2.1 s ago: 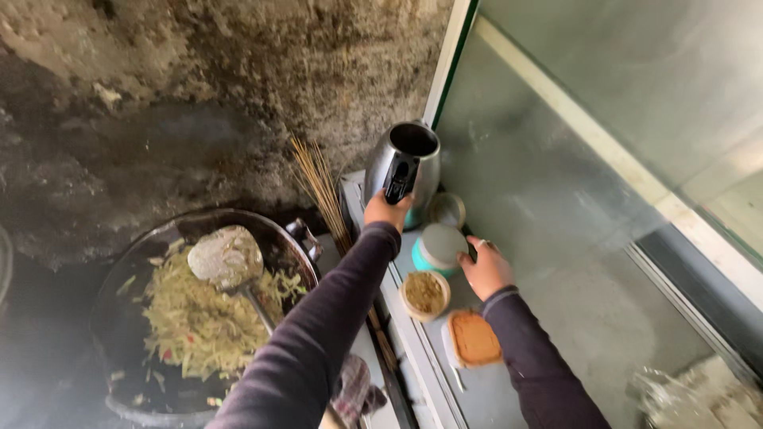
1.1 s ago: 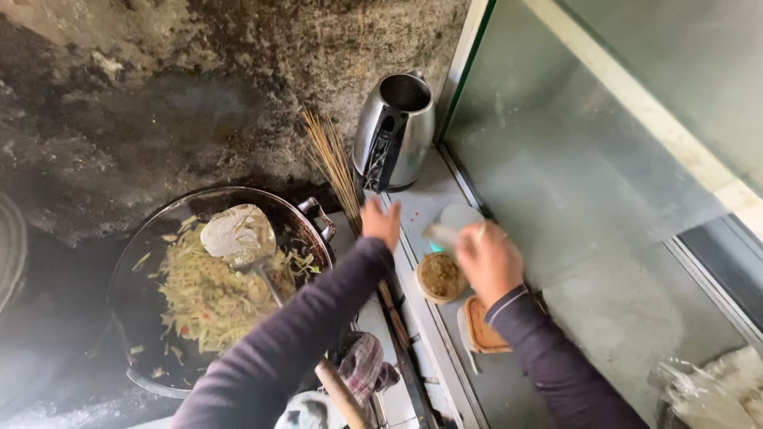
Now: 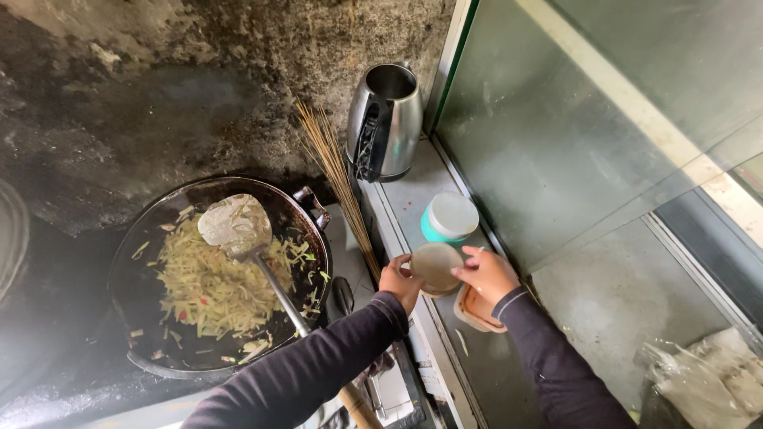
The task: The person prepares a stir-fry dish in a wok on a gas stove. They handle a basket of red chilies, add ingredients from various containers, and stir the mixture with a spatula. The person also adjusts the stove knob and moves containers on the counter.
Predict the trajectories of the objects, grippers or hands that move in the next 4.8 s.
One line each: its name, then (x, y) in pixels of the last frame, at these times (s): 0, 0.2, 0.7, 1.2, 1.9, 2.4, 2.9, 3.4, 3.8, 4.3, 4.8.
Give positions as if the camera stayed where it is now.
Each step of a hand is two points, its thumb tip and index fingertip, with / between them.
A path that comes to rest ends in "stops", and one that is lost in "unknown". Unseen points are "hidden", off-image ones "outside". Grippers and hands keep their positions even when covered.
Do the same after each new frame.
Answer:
round translucent lid: (436, 266) (436, 268) (443, 268) (443, 265) (439, 262) (441, 256) (458, 255) (476, 210) (460, 205) stops
round jar of yellow seasoning: (434, 275) (433, 277) (439, 275) (440, 271) (435, 267) (437, 262) (453, 263) (472, 219) (457, 212) stops
teal jar with white lid: (449, 220) (449, 220) (449, 219) (430, 174) stops
square container with orange lid: (477, 310) (477, 310) (477, 310) (477, 310) (478, 209) (443, 148) stops
left hand: (422, 279)/(408, 257) (425, 282)/(413, 264) (435, 287)/(410, 270) (436, 281)/(414, 262) (434, 276)/(415, 258) (437, 273)/(415, 254) (451, 277)/(435, 250) (438, 227)/(424, 217) (418, 226)/(414, 213) (441, 318)/(445, 268) outside/(308, 398)
right hand: (454, 270)/(466, 250) (452, 275)/(458, 252) (461, 255)/(482, 230) (464, 225)/(468, 205) (472, 227)/(497, 192) (455, 189)/(469, 179) (474, 277)/(476, 258) (488, 225)/(483, 224) (504, 231)/(501, 219) (497, 317)/(512, 293) (379, 396)/(379, 360)

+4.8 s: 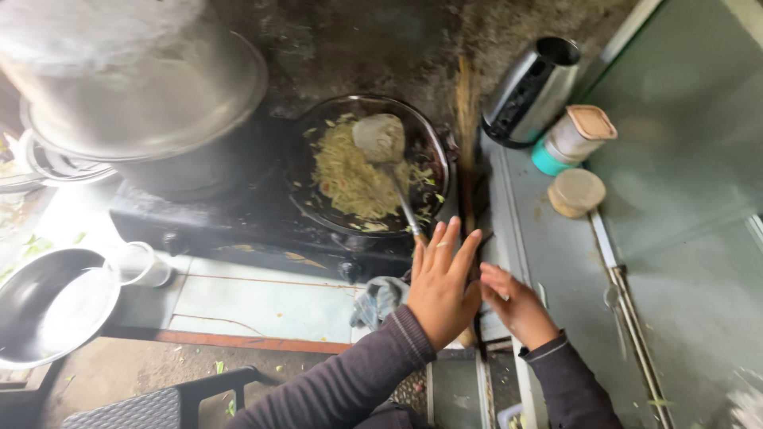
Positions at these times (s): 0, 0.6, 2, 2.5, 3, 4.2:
metal spatula with wooden handle: (409, 214) (409, 214) (440, 194) (396, 207) (531, 275) (413, 238)
gray-blue cloth: (379, 304) (379, 304) (349, 236) (351, 227) (356, 233) (357, 223)
left hand: (472, 287)/(473, 232) (315, 278)/(309, 242) (313, 209)/(328, 208) (330, 213)/(326, 207) (332, 218)/(326, 211) (343, 215)/(330, 204)
right hand: (483, 286)/(487, 265) (393, 307)/(398, 295) (447, 264)/(469, 234) (429, 268)/(419, 227) (575, 354)/(561, 306) (432, 259)/(433, 254)

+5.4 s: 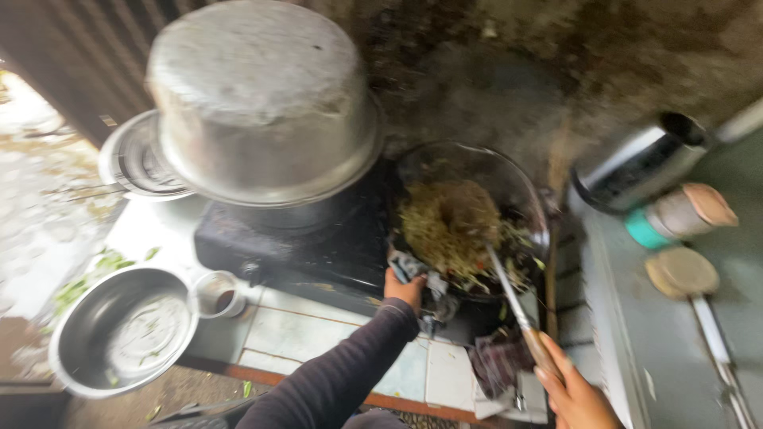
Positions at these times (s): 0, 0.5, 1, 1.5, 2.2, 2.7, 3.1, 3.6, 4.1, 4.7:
metal spatula with wooden handle: (519, 312) (535, 307) (552, 302) (523, 283) (676, 349) (602, 322) (560, 262) (584, 335) (564, 306) (545, 309)
gray-blue cloth: (417, 274) (420, 289) (427, 294) (428, 286) (435, 291) (426, 290) stops
left hand: (425, 276)/(409, 265) (414, 283)/(401, 280) (427, 292)/(405, 285) (424, 285)/(415, 275) (437, 284)/(416, 270) (428, 285)/(409, 274) (426, 286)/(406, 274) (428, 286)/(407, 281) (425, 290)/(404, 287) (429, 288)/(404, 277)

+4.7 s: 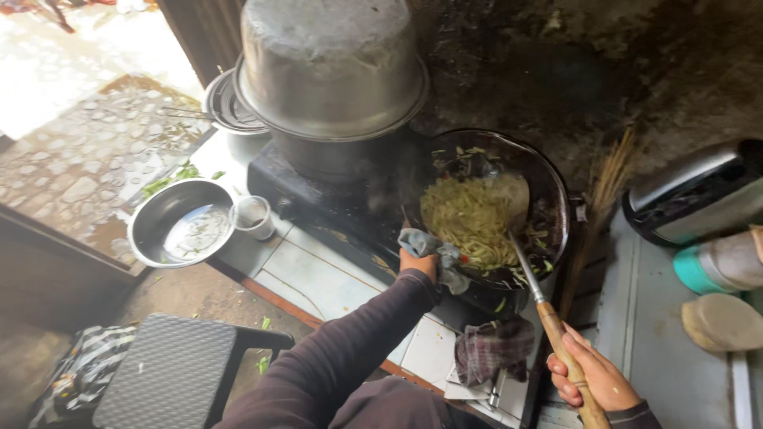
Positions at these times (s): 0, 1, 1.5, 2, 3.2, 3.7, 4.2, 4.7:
metal spatula with wooden handle: (536, 293) (568, 251) (577, 320) (661, 383) (573, 337) (539, 274) (554, 339) (572, 264)
left hand: (435, 255)/(416, 240) (430, 259)/(415, 256) (435, 259)/(427, 245) (441, 254)/(428, 243) (435, 251)/(417, 242) (435, 250)/(417, 238) (435, 251)/(418, 236) (434, 251)/(428, 240)
right hand: (565, 335)/(550, 315) (569, 310)/(590, 277) (664, 423)/(633, 366) outside (583, 399)/(595, 370) (548, 318)/(555, 297) (582, 424)/(580, 375) (579, 321)/(597, 292)

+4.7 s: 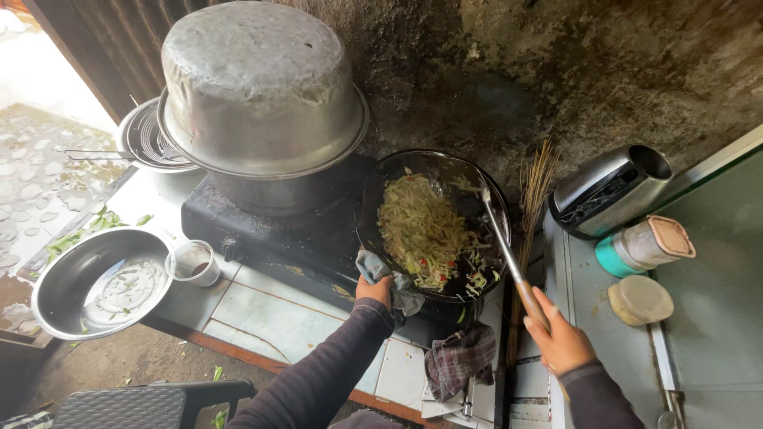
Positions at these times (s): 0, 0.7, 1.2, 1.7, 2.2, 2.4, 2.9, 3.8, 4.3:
metal spatula with wooden handle: (515, 272) (572, 347) (530, 335) (513, 333) (475, 296) (489, 303) stops
gray-blue cloth: (389, 280) (388, 283) (388, 281) (389, 283) (385, 289) (388, 288) (350, 307) (316, 321) (316, 321)
left hand: (390, 276)/(382, 266) (386, 279)/(379, 267) (389, 280)/(376, 261) (389, 281)/(374, 266) (381, 285)/(369, 268) (384, 286)/(374, 269) (351, 309)/(343, 291) (450, 339)/(460, 285) outside/(630, 422)
right hand: (529, 324)/(540, 294) outside/(652, 395) (575, 411)/(573, 374) (545, 406)/(543, 357) (487, 353)/(499, 318) (488, 324)/(505, 294) (417, 292)/(437, 259) (488, 354)/(537, 338) outside

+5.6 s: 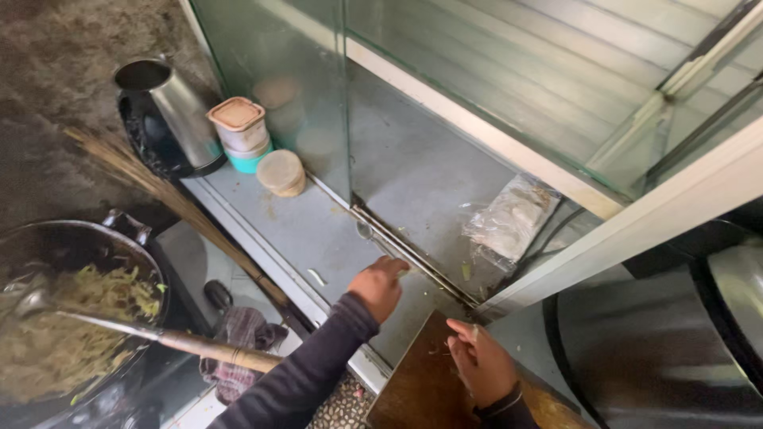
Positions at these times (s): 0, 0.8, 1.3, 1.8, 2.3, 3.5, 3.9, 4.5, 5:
maroon plaid cloth: (242, 350) (242, 350) (252, 380) (241, 423) outside (488, 164) (461, 202) (420, 261) (453, 289)
small metal spoon: (371, 237) (371, 237) (371, 237) (371, 237) (371, 237) (371, 237) (371, 237) (371, 237) (372, 260)
left hand: (396, 286)/(405, 274) outside/(152, 397) outside outside outside (285, 271)/(289, 246) (292, 270)/(297, 254) (279, 277)/(286, 252) (349, 279)/(353, 264)
right hand: (452, 341)/(453, 321) outside (249, 386)/(252, 339) (271, 411)/(261, 400) outside (475, 166)/(511, 159) (400, 136)/(409, 117) (417, 245)/(405, 233) (460, 295)/(466, 273)

